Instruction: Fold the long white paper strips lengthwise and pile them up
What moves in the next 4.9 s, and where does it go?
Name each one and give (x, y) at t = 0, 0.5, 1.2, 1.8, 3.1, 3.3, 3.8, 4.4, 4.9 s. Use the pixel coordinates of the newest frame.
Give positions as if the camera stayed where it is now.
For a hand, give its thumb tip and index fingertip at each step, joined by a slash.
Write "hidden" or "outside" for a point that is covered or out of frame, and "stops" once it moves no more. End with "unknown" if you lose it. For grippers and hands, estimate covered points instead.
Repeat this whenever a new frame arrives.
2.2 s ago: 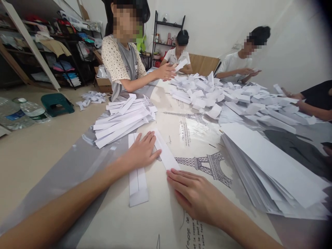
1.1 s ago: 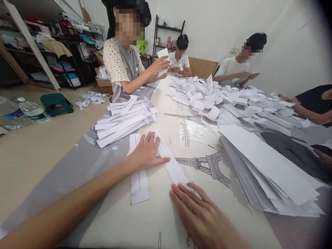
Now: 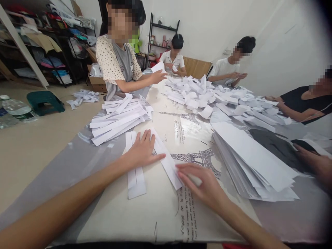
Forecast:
left hand: (165, 155)/(156, 137) (158, 148)/(152, 138) (151, 146)/(152, 153) (156, 150)/(150, 154) (168, 167)/(168, 153) (164, 166)/(162, 150) (159, 161)/(152, 143) (157, 158)/(147, 142) (159, 161)/(157, 143)
right hand: (179, 175)/(174, 172) (169, 158)/(172, 160) (183, 155)/(176, 162) (179, 155)/(182, 164) (179, 160)/(186, 168) (178, 163)/(187, 169) (179, 163)/(186, 171) (179, 163)/(168, 158) (179, 163)/(168, 157)

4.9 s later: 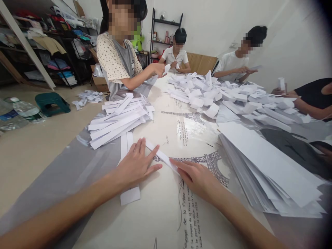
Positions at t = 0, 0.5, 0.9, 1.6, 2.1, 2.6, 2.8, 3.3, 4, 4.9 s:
folded white paper strip: (165, 159) (165, 163) (167, 165) (169, 167) (168, 167) (169, 166) (169, 167) (169, 167) (170, 167) (167, 163)
left hand: (160, 165)/(158, 146) (164, 157)/(153, 139) stops
right hand: (182, 168)/(170, 162) (177, 176)/(169, 171) (187, 188)/(177, 178) (195, 219)/(187, 199) (190, 193)/(180, 188) (190, 191)/(184, 188) (189, 190)/(188, 186) (187, 188)/(193, 197) (200, 195)/(179, 181) (180, 179)/(167, 170)

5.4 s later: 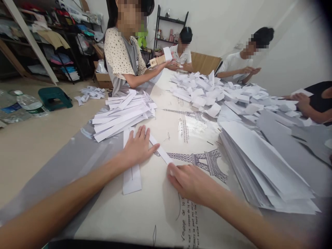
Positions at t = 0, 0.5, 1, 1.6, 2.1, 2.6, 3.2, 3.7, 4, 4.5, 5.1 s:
folded white paper strip: (166, 157) (163, 154) (162, 152) (164, 152) (168, 146) (170, 148) (168, 151) (171, 151) (173, 146) (181, 139) (162, 133)
left hand: (157, 144)/(149, 130) (147, 138)/(147, 128) (143, 134)/(148, 130) (142, 135)/(149, 131) (148, 141)/(152, 139) (148, 142)/(146, 145) (144, 147)/(139, 152) (151, 151)/(156, 149) (151, 150)/(152, 148) (155, 156)/(153, 152) (160, 146)/(157, 140)
right hand: (172, 174)/(170, 169) (167, 167)/(160, 155) (168, 167)/(160, 156) (178, 166)/(171, 165) (189, 150)/(185, 152) (196, 148)/(195, 156) (195, 154)/(196, 160) (192, 153)/(187, 150) (207, 137)/(194, 143) (204, 134)/(202, 137) (163, 150)/(167, 132)

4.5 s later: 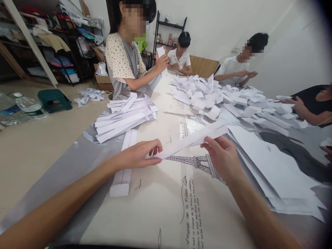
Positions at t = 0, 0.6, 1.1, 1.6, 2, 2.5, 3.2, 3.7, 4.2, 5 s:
folded white paper strip: (184, 142) (166, 137) (164, 145) (163, 152) (164, 151) (163, 151) (163, 153) (163, 153) (162, 152) (162, 149)
folded paper strip with end tab: (123, 172) (123, 172) (123, 172) (145, 161) (149, 156) stops
left hand: (159, 159)/(157, 155) (164, 149)/(160, 143) (151, 147)/(151, 141) (164, 145)/(165, 134) (166, 141)/(167, 134) (168, 139)/(168, 130) (167, 139)/(167, 134) (166, 139)/(166, 135) (166, 139)/(167, 134) (159, 187)/(156, 183)
right hand: (206, 137)/(205, 140) (166, 153)/(170, 135) (164, 169)/(161, 157) (166, 183)/(160, 179) (165, 178)/(158, 177) (165, 178)/(157, 179) (162, 182)/(156, 184) (162, 171)/(159, 173) (168, 181)/(158, 177) (170, 184)/(157, 175)

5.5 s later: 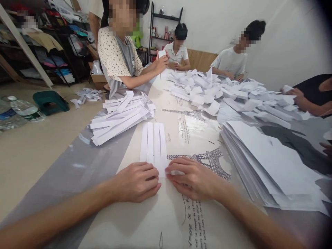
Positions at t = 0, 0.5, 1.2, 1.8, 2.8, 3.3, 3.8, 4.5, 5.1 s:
folded white paper strip: (160, 149) (161, 150) (183, 154) (145, 120) (123, 119) (122, 117) (122, 117) hidden hidden
wide white paper strip: hidden hidden hidden hidden (248, 135) (219, 149) (178, 169) (169, 155) (167, 156)
left hand: (159, 183)/(154, 186) (158, 180)/(160, 179) (164, 161)/(181, 162) (119, 122)/(125, 114) (126, 131)/(132, 123) (148, 146)/(154, 138) (154, 147)/(151, 126) (144, 142)/(144, 146) (142, 144)/(145, 142)
right hand: (173, 182)/(168, 183) (170, 175)/(172, 183) (190, 170)/(184, 173) (229, 136)/(226, 123) (247, 149)/(245, 148) unknown

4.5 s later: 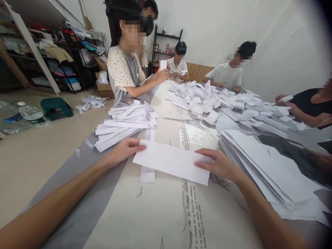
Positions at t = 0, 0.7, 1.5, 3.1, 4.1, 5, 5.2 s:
wide white paper strip: (171, 161) (168, 161) (170, 151) (167, 166) (158, 169) (171, 191) (169, 189)
left hand: (148, 148)/(147, 152) (146, 150)/(148, 147) (141, 146)/(144, 144) (155, 164)/(142, 170) (154, 167)/(147, 174) (173, 191)/(162, 197) (175, 179)/(162, 187)
right hand: (195, 162)/(192, 158) (196, 160)/(193, 157) (201, 153)/(201, 154) (185, 164)/(180, 168) (188, 153)/(187, 159) (183, 153)/(184, 146) (183, 153)/(183, 147)

